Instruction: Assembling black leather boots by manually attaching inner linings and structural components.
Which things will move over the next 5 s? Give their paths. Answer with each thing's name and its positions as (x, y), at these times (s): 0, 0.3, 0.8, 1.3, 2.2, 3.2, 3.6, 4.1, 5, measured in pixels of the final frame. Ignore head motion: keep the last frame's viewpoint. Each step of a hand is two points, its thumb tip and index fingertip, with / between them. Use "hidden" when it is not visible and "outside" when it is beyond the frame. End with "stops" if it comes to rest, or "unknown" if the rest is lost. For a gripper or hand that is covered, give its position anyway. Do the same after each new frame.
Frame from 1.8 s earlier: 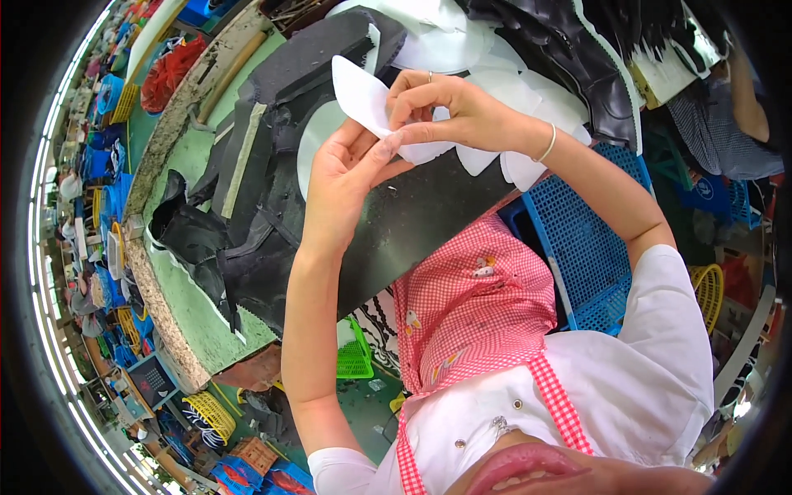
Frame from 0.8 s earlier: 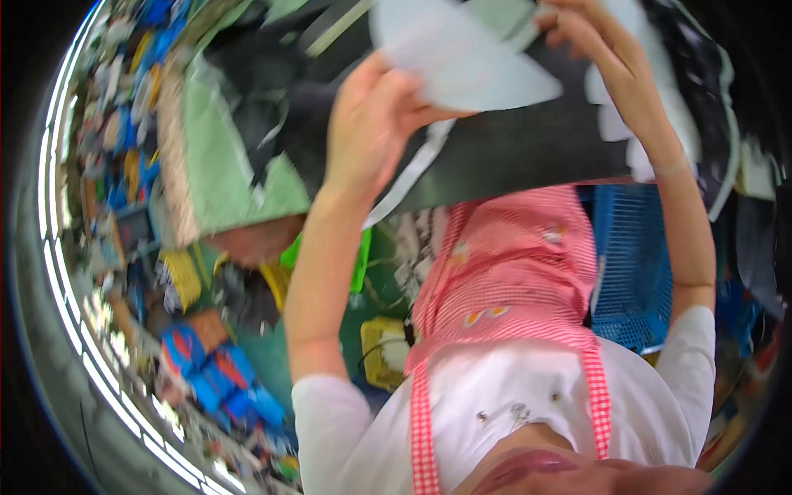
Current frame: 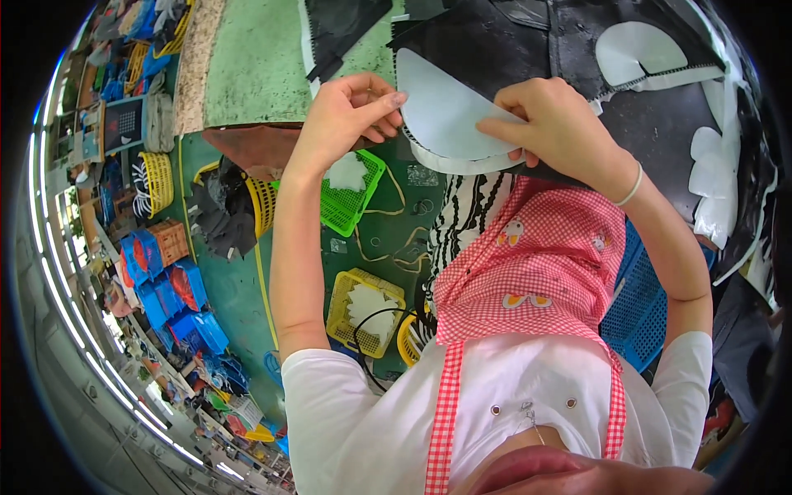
white half-round toe stiffener: (448, 114) (473, 128) (430, 91) hidden hidden hidden hidden hidden hidden
black leather boot upper with white trim: (532, 49) (532, 49) (495, 35) outside (653, 128) (561, 152) (572, 255) (553, 245) (576, 262)
dark fur-backed boot lining: hidden hidden hidden hidden hidden outside (671, 47) (577, 85) (599, 107)
left hand: (408, 96)/(400, 104) (474, 99)/(445, 98) (602, 69)/(621, 43) (607, 23)/outside outside outside (557, 41)/(583, 15) (514, 133)/(506, 133) (558, 113)/(562, 86)
right hand: (487, 127)/(507, 135) (503, 195)/(499, 146) (603, 151)/(599, 140) unknown

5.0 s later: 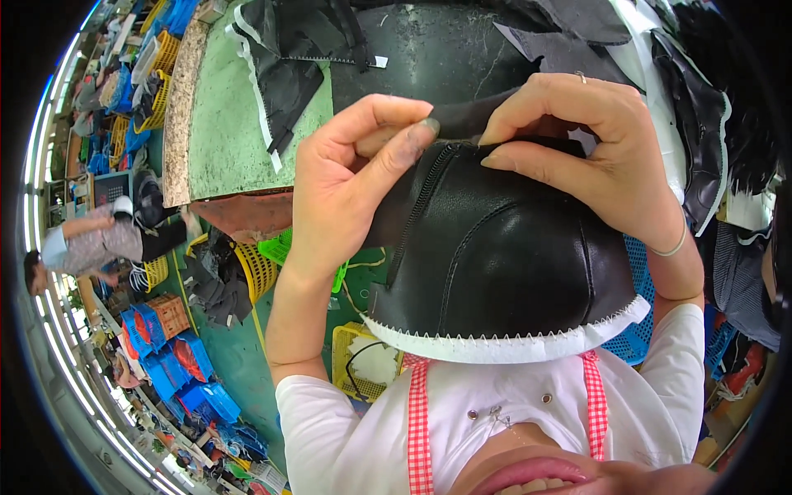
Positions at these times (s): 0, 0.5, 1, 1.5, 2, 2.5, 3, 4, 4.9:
black leather boot upper with white trim: (501, 254) (508, 244) (511, 245) (510, 267) (511, 288) (561, 295) (560, 292) (563, 293) (566, 274)
dark fur-backed boot lining: (476, 114) (462, 117) (455, 118) (522, 121) (570, 106) (612, 132) (603, 125) (606, 122) (600, 113)
left hand: (422, 134)/(428, 110) (425, 138)/(439, 121) (447, 149)/(444, 136) (411, 165)/(395, 174) (356, 205)/(376, 171) (472, 234)/(473, 230) (451, 267)/(448, 250) (468, 264)/(465, 257) (467, 220)/(464, 211)
right hand: (506, 156)/(508, 141) (502, 141)/(509, 128) (496, 134)/(506, 129) (578, 208)/(609, 189) (553, 218)/(585, 206) (520, 260)/(548, 228) (518, 276)/(544, 241) (530, 272)/(555, 233) (547, 243)/(557, 202)

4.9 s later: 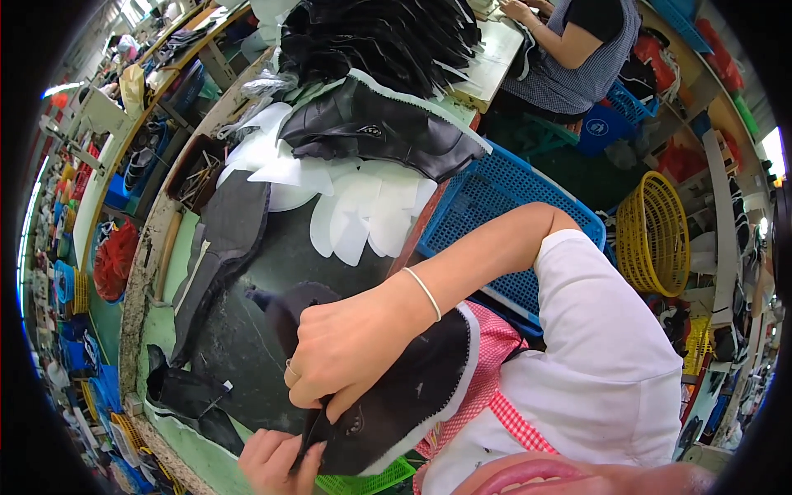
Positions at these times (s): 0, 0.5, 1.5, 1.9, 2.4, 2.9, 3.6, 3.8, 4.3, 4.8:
black leather boot upper with white trim: (396, 396) (387, 418) (377, 430) (367, 433) (366, 436) (362, 428) (333, 422) (230, 368) (255, 291) (220, 345)
dark fur-backed boot lining: (291, 309) (283, 318) (340, 376) (331, 377) (322, 357) (314, 357) (283, 376) (199, 353) (269, 359) (256, 358)
left hand: (314, 445)/(306, 445) (306, 451)/(296, 454) (333, 416)/(319, 409) (325, 423)/(315, 417) (325, 403)/(314, 401) (322, 406)/(311, 408) (274, 416)/(262, 409) (200, 421)/(188, 416) (264, 427)/(249, 430) (232, 418)/(206, 428)
right hand: (346, 418)/(327, 394) (342, 410)/(320, 384) (341, 379)/(327, 360) (325, 358)/(330, 334) (317, 365)/(308, 341) (314, 359)/(310, 341) (284, 378)/(272, 366) (228, 312)/(193, 318) (318, 397)/(298, 388) (204, 284)/(210, 265)

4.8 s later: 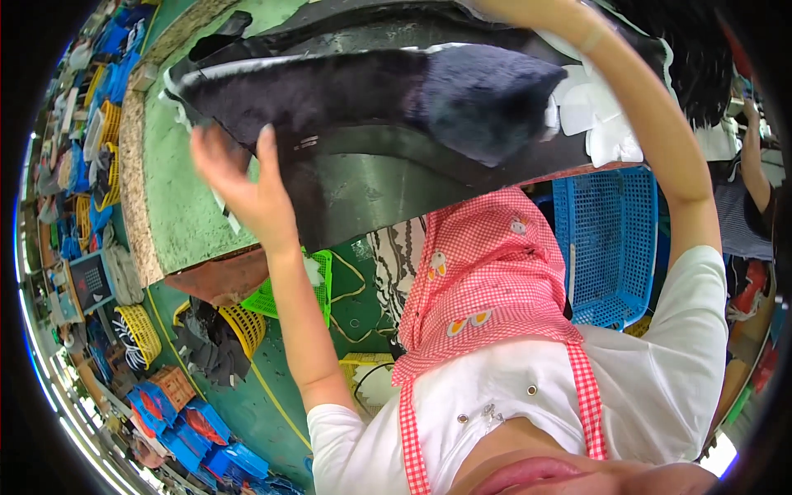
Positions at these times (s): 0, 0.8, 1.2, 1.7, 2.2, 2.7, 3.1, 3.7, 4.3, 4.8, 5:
black leather boot upper with white trim: (359, 54) (435, 42) (443, 44) (412, 65) (441, 54) (482, 133) (479, 115) (527, 203) (444, 237) (443, 266) (456, 273)
dark fur-backed boot lining: (390, 99) (405, 97) (390, 94) (395, 119) (402, 102) (463, 59) (476, 63) (501, 72) (455, 141) (434, 155) (419, 167)
left hand: (286, 132)/(232, 123) (440, 175)/(477, 133) (447, 181)/(476, 161) (373, 118)/(397, 81) (454, 164)/(456, 113) (428, 112)/(436, 123) (341, 37)/(369, 48) (460, 119)/(448, 103) (422, 67)/(396, 107) (451, 231)/(431, 214) (448, 221)/(431, 204)
right hand: outside (512, 75)/(519, 77) (495, 101)/(492, 80) (444, 117)/(441, 64) (508, 203)/(493, 132) (548, 128)/(549, 123) (573, 92)/(546, 67) (529, 89)/(515, 67) (517, 144)/(509, 104) (520, 163)/(522, 144) (485, 218)/(507, 173)

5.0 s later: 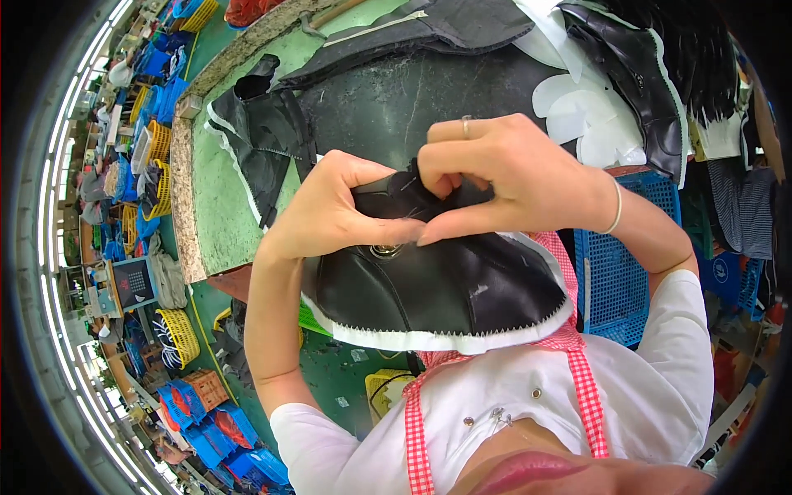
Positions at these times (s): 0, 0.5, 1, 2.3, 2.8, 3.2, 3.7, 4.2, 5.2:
black leather boot upper with white trim: (433, 278) (409, 269) (461, 297) (397, 38) (314, 211) (325, 121) (423, 95) (675, 97) (649, 31)
dark fur-backed boot lining: (402, 188) (405, 174) (431, 190) hidden (361, 308) hidden hidden hidden hidden
left hand: (416, 231)/(404, 218) (392, 248)/(393, 223) (411, 250)/(412, 224) (270, 154)/(268, 103) (236, 174)/(222, 154) (316, 197)/(310, 172) (347, 85)/(340, 109) (523, 51)/(530, 47) (534, 127)/(555, 106)
right hand: (436, 225)/(462, 186) (471, 154)/(436, 116) (436, 142)/(454, 144) (450, 71)/(432, 42) (443, 156)/(418, 120) (439, 17)/outside (421, 54)/(395, 47) (697, 121)/(689, 117) (692, 84)/(686, 70)

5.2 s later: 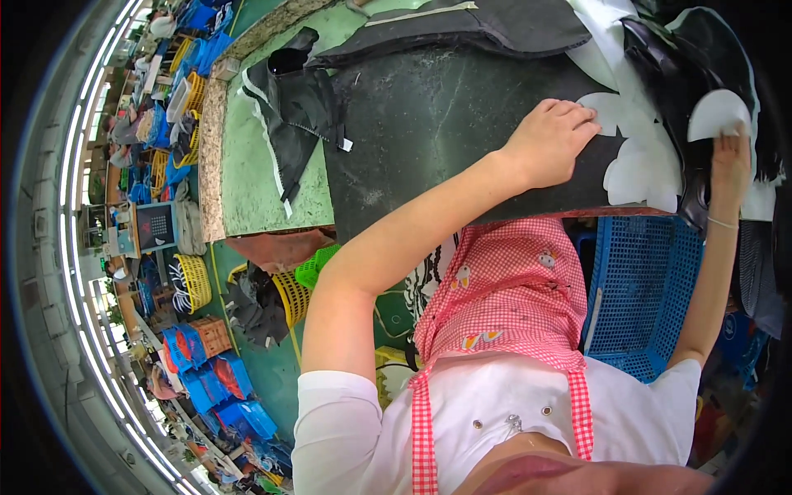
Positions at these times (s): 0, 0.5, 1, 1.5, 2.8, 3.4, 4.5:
black leather boot upper with white trim: (297, 111) (290, 124) (408, 126) (427, 164) (460, 155) (428, 160) (451, 159)
white notched heel stiffener: (718, 115) (655, 90) (613, 54) (487, 135) (471, 149) (479, 176) (479, 176)
left hand: (573, 146)/(598, 129) (267, 100)/(262, 80) (449, 124)/(442, 74) (441, 147)/(438, 152) (459, 159)/(463, 149) (414, 153)/(415, 129) (414, 134)/(411, 130)
right hand: (739, 134)/(736, 118) (686, 123)/(674, 102) (656, 94)/(633, 82) (549, 123)/(545, 134) (501, 154)/(483, 144) (437, 128)/(434, 114) (528, 141)/(523, 125)

